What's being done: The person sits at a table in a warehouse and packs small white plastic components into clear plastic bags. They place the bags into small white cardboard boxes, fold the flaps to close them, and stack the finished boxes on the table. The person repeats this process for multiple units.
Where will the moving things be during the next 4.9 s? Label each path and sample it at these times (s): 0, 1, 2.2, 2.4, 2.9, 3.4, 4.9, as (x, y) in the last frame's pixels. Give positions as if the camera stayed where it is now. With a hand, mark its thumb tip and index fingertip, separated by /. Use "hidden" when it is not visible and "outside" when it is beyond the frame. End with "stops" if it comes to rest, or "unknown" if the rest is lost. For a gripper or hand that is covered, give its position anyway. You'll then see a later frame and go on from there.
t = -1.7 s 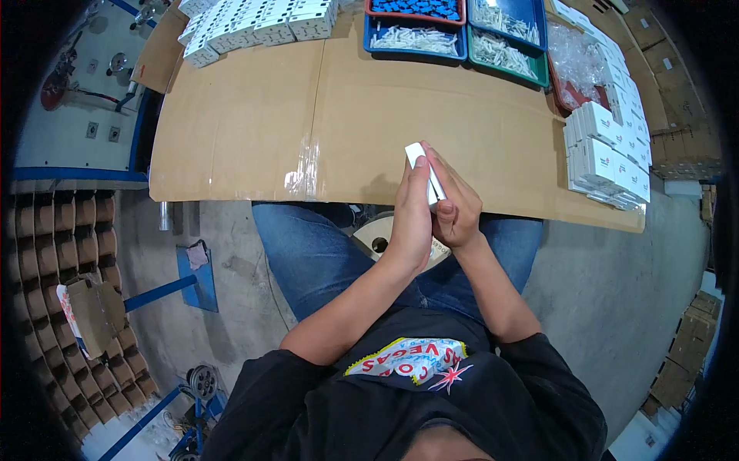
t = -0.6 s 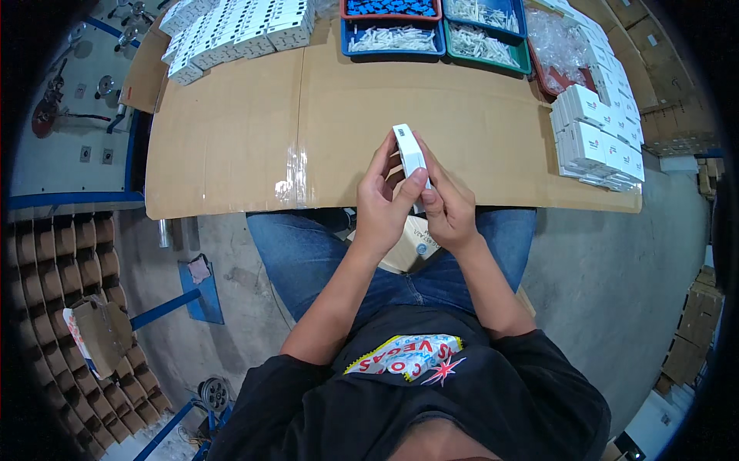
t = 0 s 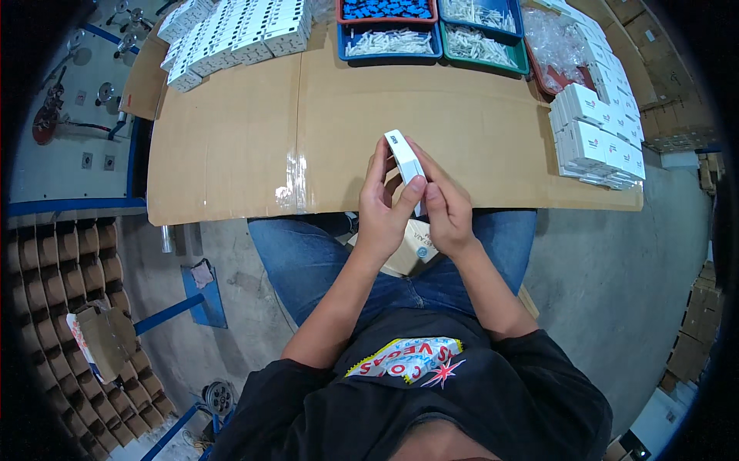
small white cardboard box: (406, 163) (425, 173) (404, 164) (399, 169) (391, 177) (393, 177) (418, 172)
left hand: (425, 179)/(388, 136) (438, 214)/(403, 135) (383, 160)/(398, 146) (377, 155)/(397, 153) (372, 158)/(404, 162) (372, 160)/(403, 163) (430, 203)/(400, 137)
right hand: (429, 182)/(418, 147) (451, 193)/(430, 146) (406, 197)/(411, 151) (413, 197)/(410, 157) (402, 203)/(400, 164) (400, 197)/(399, 164) (431, 162)/(414, 147)

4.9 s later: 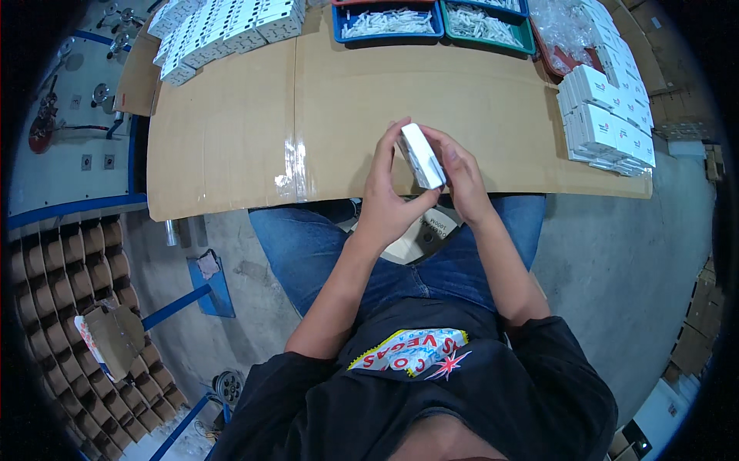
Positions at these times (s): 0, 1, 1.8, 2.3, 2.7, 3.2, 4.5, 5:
small white cardboard box: (421, 157) (407, 162) (396, 146) (397, 159) (407, 164) (412, 165) (415, 168) (396, 163)
left hand: (434, 189)/(401, 121) (391, 145)/(424, 152) (418, 177)/(375, 121) (363, 144)/(402, 144) (400, 153)/(388, 131) (427, 179)/(395, 128) (420, 179)/(400, 135) (377, 153)/(401, 152)
right hand: (435, 146)/(416, 130) (405, 181)/(407, 140) (418, 183)/(407, 140) (404, 192)/(401, 145) (412, 167)/(410, 134) (412, 160)/(408, 134) (424, 162)/(410, 143) (400, 198)/(402, 145)

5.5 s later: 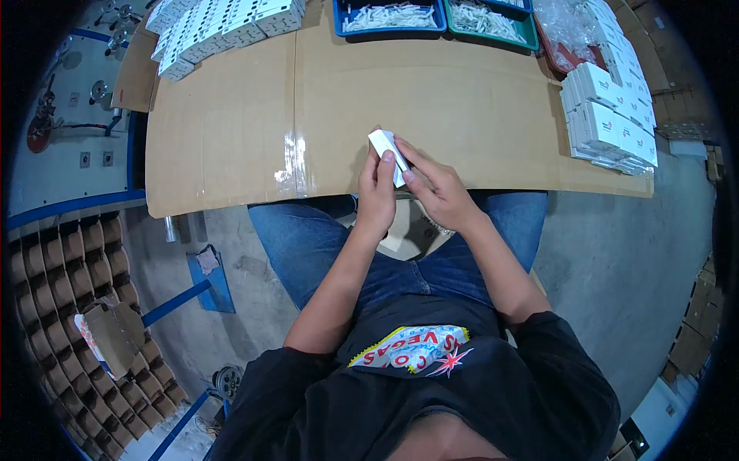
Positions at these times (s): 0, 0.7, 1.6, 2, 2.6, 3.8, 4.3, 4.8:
small white cardboard box: (390, 157) (397, 157) (413, 170) (413, 173) (405, 162) (413, 152) (408, 156) (396, 157)
left hand: (386, 151)/(386, 133) (399, 157)/(382, 125) (423, 189)/(403, 133) (422, 191)/(399, 136) (423, 189)/(393, 127) (431, 190)/(390, 128) (415, 176)/(372, 119) (391, 155)/(387, 131)
right hand: (405, 179)/(399, 142) (410, 166)/(406, 132) (412, 173)/(408, 136) (417, 168)/(406, 137) (409, 151)/(394, 148) (437, 159)/(412, 122) (414, 171)/(414, 125) (412, 193)/(401, 136)

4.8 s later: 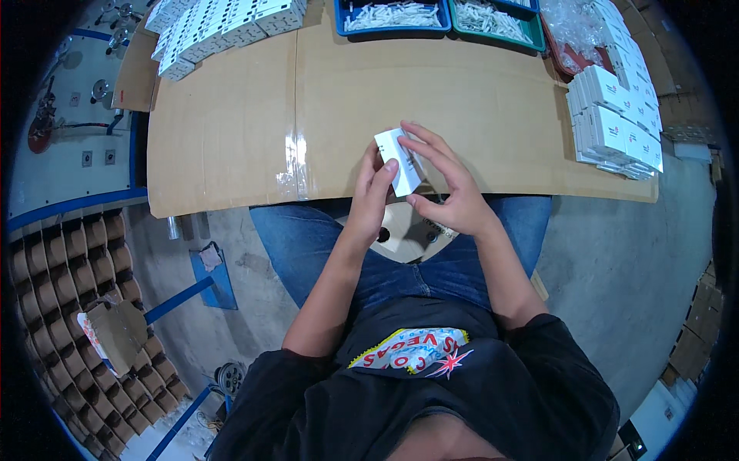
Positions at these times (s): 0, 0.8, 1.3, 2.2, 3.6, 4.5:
left hand: (393, 159)/(389, 134) (381, 149)/(415, 145) (385, 153)/(413, 149) (408, 183)/(359, 120) (421, 186)/(378, 131) (366, 149)/(397, 152)
right hand: (413, 199)/(403, 141) (400, 188)/(411, 133) (397, 184)/(404, 137) (410, 188)/(401, 144) (422, 163)/(405, 140) (400, 193)/(391, 151)

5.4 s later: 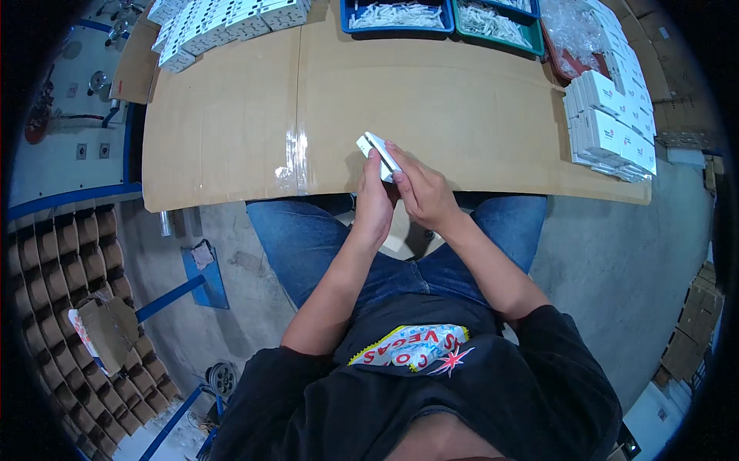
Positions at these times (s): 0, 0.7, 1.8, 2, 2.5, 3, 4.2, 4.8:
small white cardboard box: (379, 157) (408, 156) (395, 156) (394, 158) (407, 158) (388, 157) (386, 150) (393, 147)
left hand: (369, 150)/(392, 147) (418, 183)/(387, 123) (381, 149)/(402, 149) (377, 152)/(399, 149) (420, 193)/(380, 117) (358, 139)/(388, 137) (366, 140)/(392, 145) (384, 142)/(409, 157)
right hand: (396, 174)/(391, 146) (425, 144)/(405, 145) (401, 179)/(402, 135) (401, 179)/(400, 136) (410, 191)/(416, 139) (395, 193)/(398, 143) (399, 180)/(399, 145) (407, 168)/(406, 139)

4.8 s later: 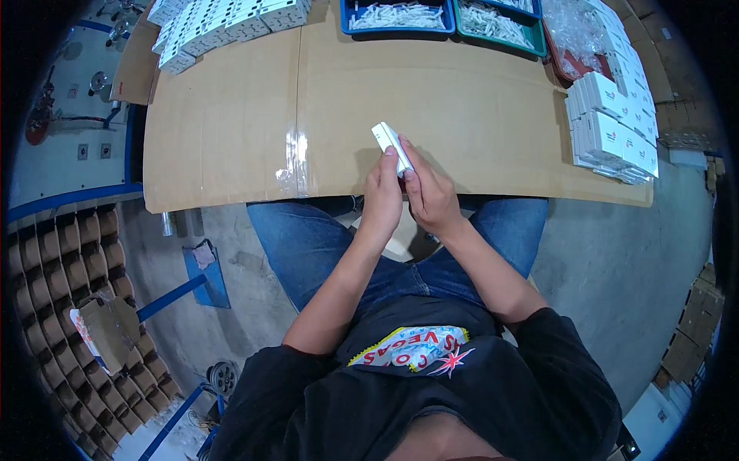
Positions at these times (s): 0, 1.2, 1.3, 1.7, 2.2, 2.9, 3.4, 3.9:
small white cardboard box: (393, 150) (406, 166) (405, 167) (399, 155) (395, 156) (391, 150) (392, 160) (401, 160)
left hand: (384, 145)/(409, 160) (385, 142)/(411, 154) (386, 141)/(413, 155) (388, 146)/(409, 147) (385, 149)/(407, 149) (378, 146)/(388, 132) (370, 140)/(400, 150) (413, 165)/(392, 134)
right hand: (407, 171)/(406, 142) (408, 180)/(404, 137) (405, 181)/(401, 138) (397, 178)/(405, 133) (402, 174)/(401, 136) (398, 192)/(402, 137) (394, 189)/(399, 145) (409, 168)/(405, 142)

